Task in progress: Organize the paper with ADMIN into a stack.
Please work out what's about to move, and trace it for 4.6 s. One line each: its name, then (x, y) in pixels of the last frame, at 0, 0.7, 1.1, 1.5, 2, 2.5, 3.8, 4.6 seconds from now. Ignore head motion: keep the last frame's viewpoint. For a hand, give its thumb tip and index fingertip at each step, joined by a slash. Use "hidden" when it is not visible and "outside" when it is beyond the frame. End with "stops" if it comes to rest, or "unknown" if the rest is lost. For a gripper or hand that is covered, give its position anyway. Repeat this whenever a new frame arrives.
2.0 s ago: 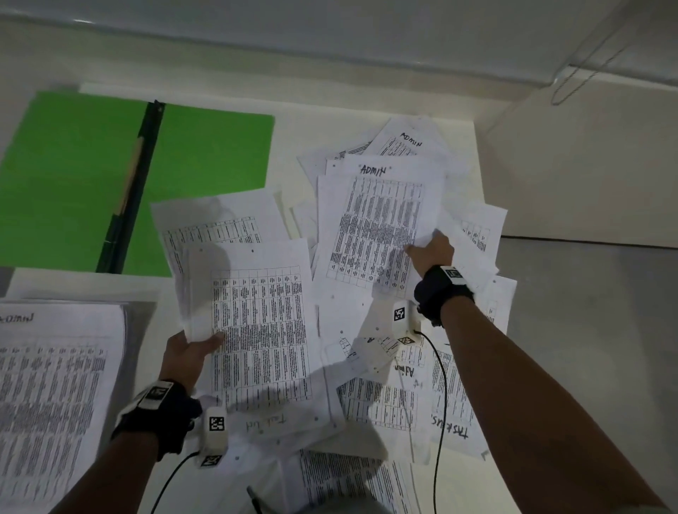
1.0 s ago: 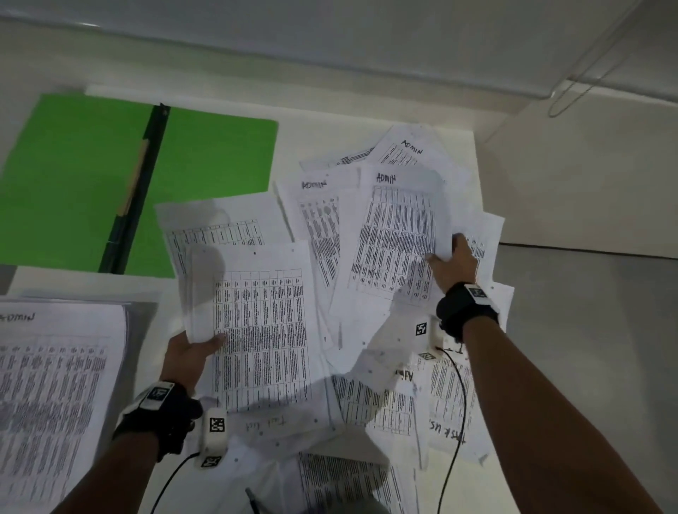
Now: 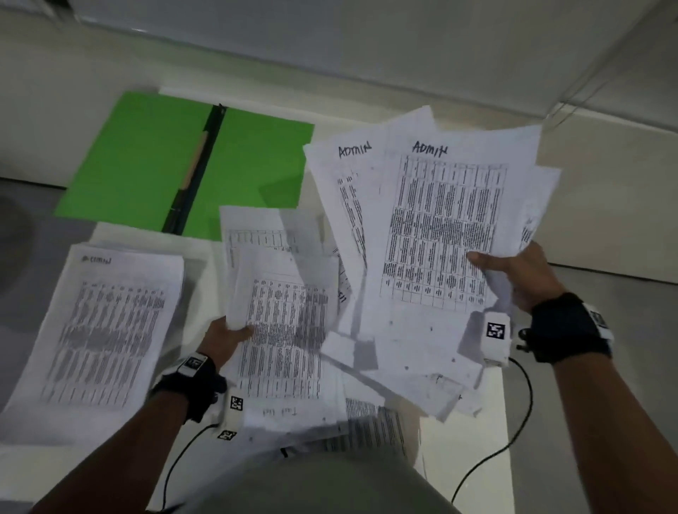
bunch of ADMIN papers: (436, 238) (309, 343) (316, 312) (330, 235) (334, 273) (311, 321) (302, 313) (323, 302)
left hand: (256, 326)/(253, 323) (282, 360)/(258, 358) (258, 345)/(242, 312) (221, 289)/(207, 238) (253, 307)/(243, 266) (251, 356)/(240, 323) (205, 284)/(204, 286) (208, 295)/(221, 271)
right hand: (471, 256)/(477, 237) (345, 371)/(355, 335) (355, 339)/(377, 316) (381, 299)/(402, 256) (368, 323)/(378, 318) (349, 378)/(358, 347) (340, 352)/(350, 324) (352, 331)/(360, 314)

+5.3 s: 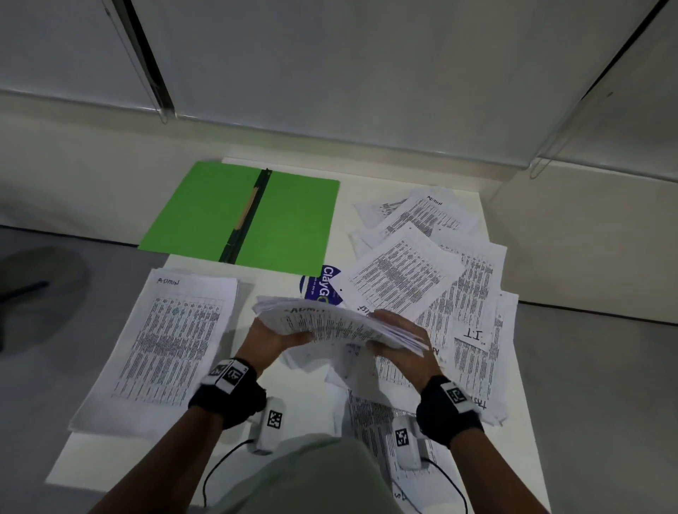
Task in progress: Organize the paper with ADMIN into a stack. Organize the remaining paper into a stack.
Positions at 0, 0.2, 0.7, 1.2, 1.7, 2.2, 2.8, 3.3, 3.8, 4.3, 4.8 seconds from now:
bunch of ADMIN papers: (339, 331) (341, 310) (318, 302) (176, 336) (159, 347) stops
stack of mixed printed papers: (400, 276) (400, 276) (400, 276) (400, 276) (400, 276) (400, 276) (407, 277) (406, 290) (396, 327) (387, 372) (354, 361)
left hand: (313, 339)/(307, 312) (318, 309)/(310, 293) (282, 320)/(274, 319) (131, 346)/(119, 329) (181, 337)/(175, 316) (358, 300)/(353, 293) (382, 262)/(368, 248) (376, 272)/(369, 270) (376, 329)/(356, 326) (365, 340)/(356, 340) (332, 349)/(318, 344)
right hand: (371, 348)/(374, 320) (362, 326)/(370, 304) (330, 337)/(346, 344) (188, 364)/(213, 344) (308, 383)/(309, 374) (474, 355)/(476, 353) (471, 293)/(489, 285) (463, 304)/(485, 282) (426, 335)/(442, 323) (432, 374)/(432, 353) (481, 351)/(512, 345)

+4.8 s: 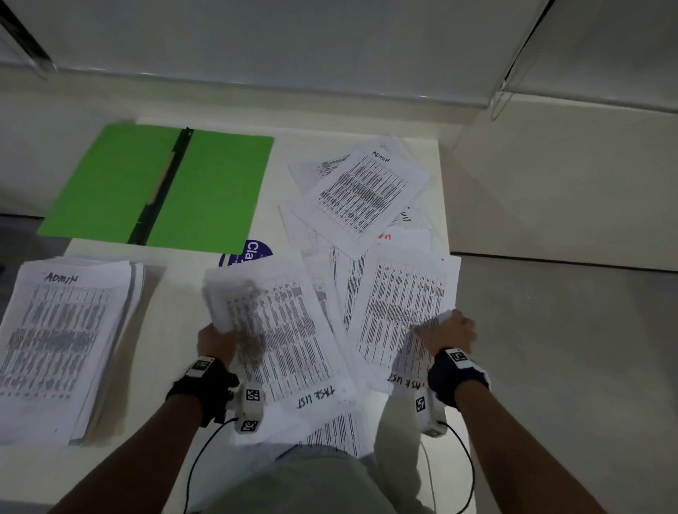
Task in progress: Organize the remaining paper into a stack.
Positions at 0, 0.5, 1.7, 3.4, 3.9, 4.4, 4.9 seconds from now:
stack of mixed printed papers: (281, 344) (284, 347) (296, 361) (243, 295) (237, 294) (259, 319) (260, 333)
fanned bunch of printed sheets: (360, 196) (360, 196) (360, 196) hidden (368, 238) (382, 284) (380, 243)
left hand: (246, 337)/(234, 331) (254, 341)/(241, 336) (252, 335)/(249, 337) (214, 279)/(206, 279) (205, 281)/(199, 280) (224, 306)/(214, 303) (229, 312)/(220, 310)
right hand: (415, 328)/(452, 319) (382, 326)/(411, 305) (320, 378)/(341, 338) unknown

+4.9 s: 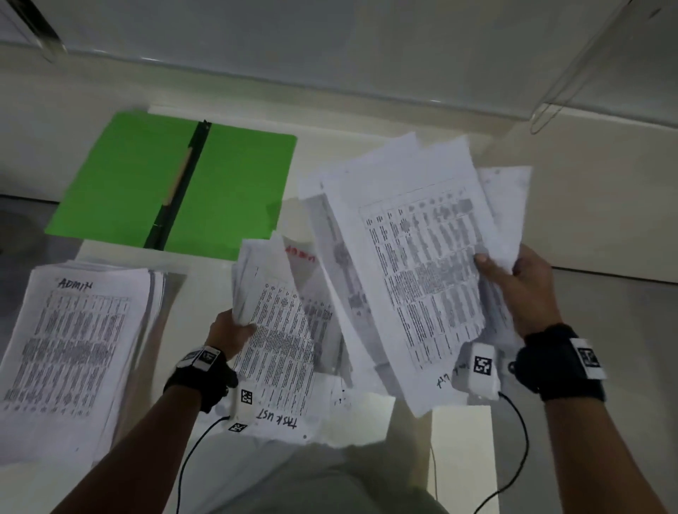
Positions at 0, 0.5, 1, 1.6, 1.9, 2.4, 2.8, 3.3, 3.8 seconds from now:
stack of mixed printed papers: (284, 348) (302, 339) (295, 341) (293, 339) (294, 342) (276, 373) (262, 382) (271, 366) (231, 312)
printed sheet marked IT: (351, 173) (351, 173) (390, 190) (392, 203) (407, 210) (413, 276) (306, 357) hidden hidden
left hand: (255, 329)/(245, 325) (257, 303)/(264, 319) (259, 337)/(254, 327) (260, 337)/(255, 332) (260, 336)/(254, 334) (243, 374)/(235, 368) (218, 354)/(229, 359) (243, 367)/(238, 358) (189, 337)/(163, 285)
right hand: (481, 257)/(483, 240) (334, 322)/(359, 295) (358, 245)/(361, 234) (362, 240)/(415, 229) (397, 259)/(434, 252) (417, 339)/(435, 321) (328, 420)/(355, 391) (341, 378)/(372, 353) (304, 357)/(318, 324)

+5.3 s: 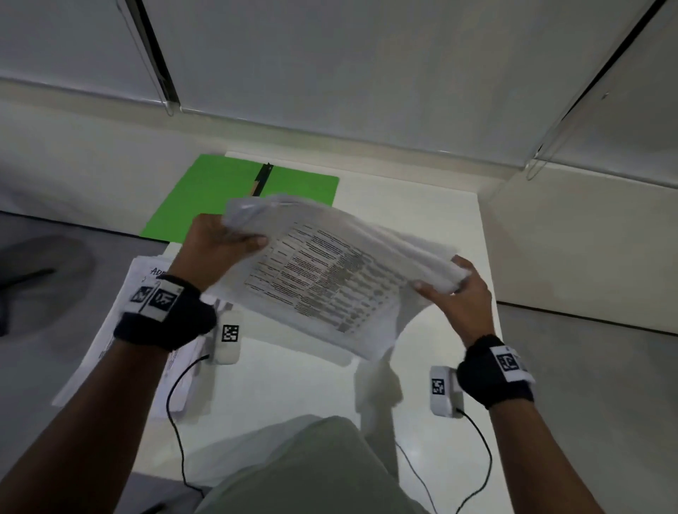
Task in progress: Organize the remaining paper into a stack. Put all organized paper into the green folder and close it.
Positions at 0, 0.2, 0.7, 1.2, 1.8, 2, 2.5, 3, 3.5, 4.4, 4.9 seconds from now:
stack of mixed printed papers: (334, 276) (354, 268) (341, 315) (349, 298) (368, 276) (376, 256) (362, 313) (360, 300) (248, 296) (167, 318) (125, 296)
left hand: (265, 242)/(263, 239) (273, 252)/(275, 233) (296, 325)/(284, 317) (298, 298)/(288, 297) (319, 250)/(293, 207) (340, 262)/(327, 229) (335, 306)/(324, 286) (335, 312)/(320, 306) (204, 318)/(199, 317) (140, 320)/(131, 313) (85, 313)/(80, 291)
right hand: (414, 282)/(439, 256) (424, 291)/(433, 271) (392, 351)/(401, 334) (408, 306)/(411, 289) (395, 269)/(413, 274) (410, 264)/(415, 246) (387, 330)/(394, 315) (377, 326)/(383, 326) (255, 340)/(276, 338) (171, 320)/(226, 308) (142, 319)/(155, 294)

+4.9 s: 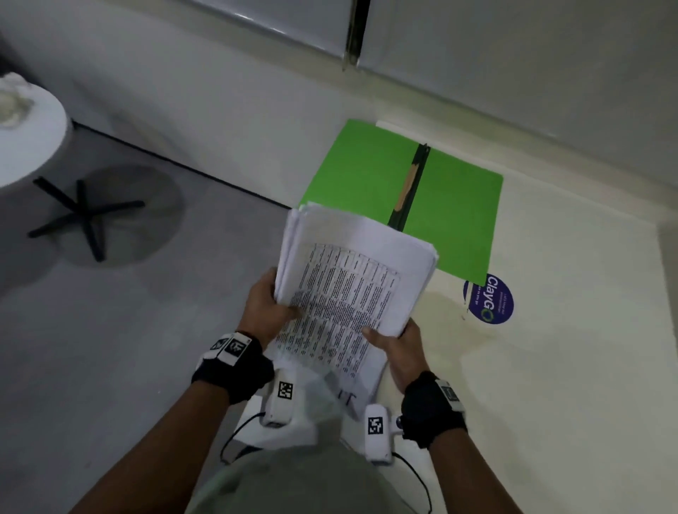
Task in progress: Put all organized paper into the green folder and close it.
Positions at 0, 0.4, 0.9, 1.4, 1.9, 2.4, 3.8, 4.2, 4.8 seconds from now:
stack of mixed printed papers: (344, 302) (361, 291) (370, 290) (391, 296) (401, 302) (397, 307) (493, 264) (473, 220) (454, 207)
left hand: (305, 315)/(297, 287) (331, 293)/(326, 262) (351, 243)/(339, 235) (390, 273)/(374, 259) (329, 265)/(332, 238) (347, 315)/(337, 306) (456, 290)/(415, 277) (444, 225)/(425, 218) (436, 203)/(411, 194)
right hand: (362, 332)/(372, 305) (389, 307)/(405, 284) (396, 286)/(421, 270) (395, 271)/(403, 251) (476, 323)/(485, 286) (443, 340)/(453, 335) (526, 275)/(522, 250) (484, 244)/(488, 234) (469, 219)/(482, 227)

